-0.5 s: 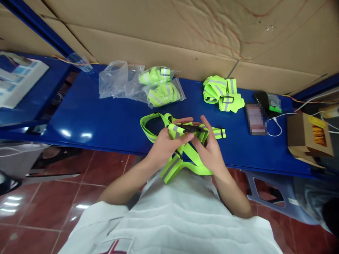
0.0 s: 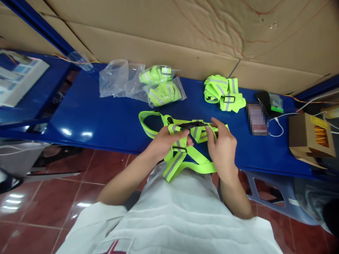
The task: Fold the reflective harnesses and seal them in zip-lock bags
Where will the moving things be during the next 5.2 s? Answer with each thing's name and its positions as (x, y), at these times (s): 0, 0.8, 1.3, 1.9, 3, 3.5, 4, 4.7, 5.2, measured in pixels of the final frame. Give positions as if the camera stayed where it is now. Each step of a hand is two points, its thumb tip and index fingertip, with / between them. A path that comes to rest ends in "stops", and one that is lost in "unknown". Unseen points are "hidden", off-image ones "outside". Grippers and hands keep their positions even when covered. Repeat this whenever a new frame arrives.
neon yellow reflective harness: (182, 141) (181, 139) (182, 140) (179, 139) (178, 138) (196, 137) (207, 150) (226, 153) (213, 144)
left hand: (192, 131)/(190, 135) (191, 127)/(187, 135) (191, 131)/(189, 137) (193, 138)/(189, 149) (199, 150)/(197, 141) (208, 168)/(211, 167) (212, 191)/(214, 204) (188, 185)/(207, 143) (226, 164)/(228, 147)
right hand: (208, 128)/(209, 122) (200, 137)/(200, 131) (201, 137)/(205, 138) (196, 141)/(195, 136) (197, 142)/(191, 133) (211, 120)/(213, 133) (216, 121)/(213, 119) (253, 149)/(248, 123) (226, 130)/(216, 114)

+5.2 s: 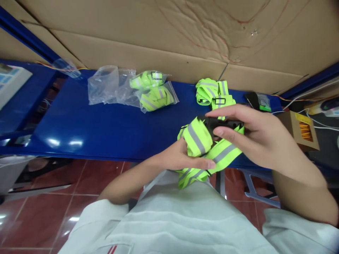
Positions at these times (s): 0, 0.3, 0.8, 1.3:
neon yellow reflective harness: (204, 147) (204, 141) (201, 127) (197, 130)
left hand: (218, 166)/(220, 148) (214, 161)/(218, 150) (209, 141)/(212, 143) (202, 143)/(205, 147)
right hand: (215, 133)/(205, 118) (211, 124)/(204, 111) (207, 102)/(203, 100) (208, 113)/(208, 107)

